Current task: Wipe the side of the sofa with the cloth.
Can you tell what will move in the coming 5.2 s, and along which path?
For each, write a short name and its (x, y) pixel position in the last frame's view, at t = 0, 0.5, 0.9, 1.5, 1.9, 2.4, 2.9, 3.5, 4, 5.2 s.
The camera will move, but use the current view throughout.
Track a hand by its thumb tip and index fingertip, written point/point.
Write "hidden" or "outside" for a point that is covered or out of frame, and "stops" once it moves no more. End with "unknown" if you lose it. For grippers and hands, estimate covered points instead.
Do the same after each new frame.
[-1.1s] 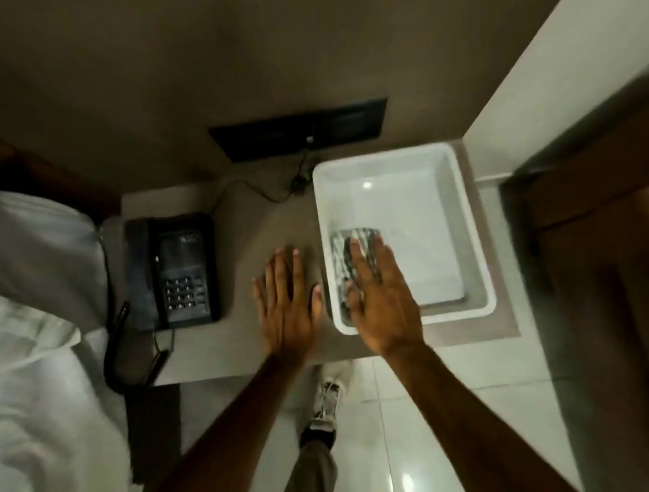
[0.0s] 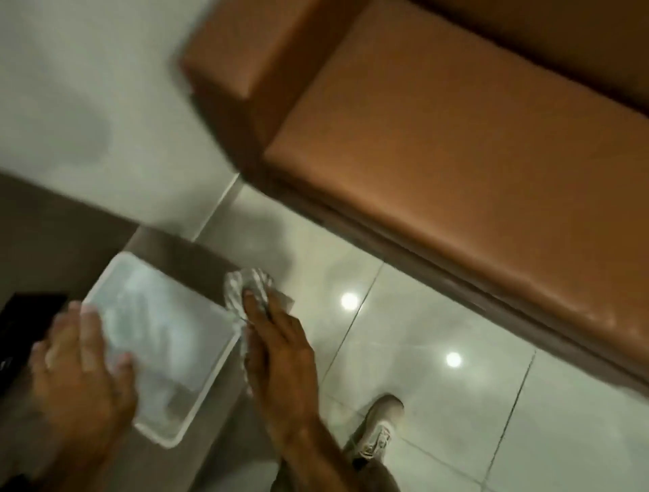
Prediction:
grey and white striped cloth: (253, 299) (488, 360) (475, 305) (496, 318) (540, 334) (580, 360) (584, 365) (634, 390) (623, 377) (468, 295)
left hand: (128, 353)/(95, 319) (573, 317)/(609, 304) (555, 326)/(594, 325) (555, 323)/(598, 326) (565, 326)/(613, 338) outside outside outside outside (575, 324)/(613, 324)
right hand: (254, 334)/(250, 290) (497, 362)/(495, 354) (473, 311)/(476, 312) (497, 316)/(493, 321) (537, 328)/(536, 335) (581, 358)/(578, 362) (585, 365)/(577, 364) (638, 388)/(635, 393) (624, 379)/(621, 382) (477, 298)/(470, 297)

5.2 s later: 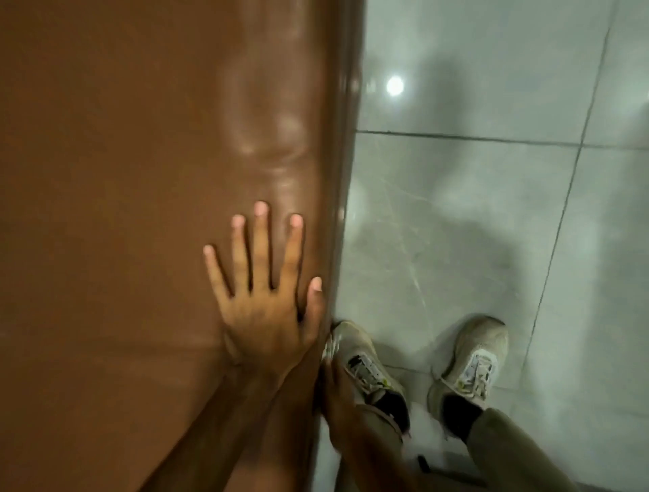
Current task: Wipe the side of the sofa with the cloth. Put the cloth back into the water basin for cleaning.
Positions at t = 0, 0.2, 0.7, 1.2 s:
grey and white striped cloth: (331, 350) (318, 445) outside outside
left hand: (310, 275)/(284, 220) (319, 277)/(298, 216) outside outside
right hand: (329, 343)/(331, 327) (320, 412)/(314, 395) outside outside

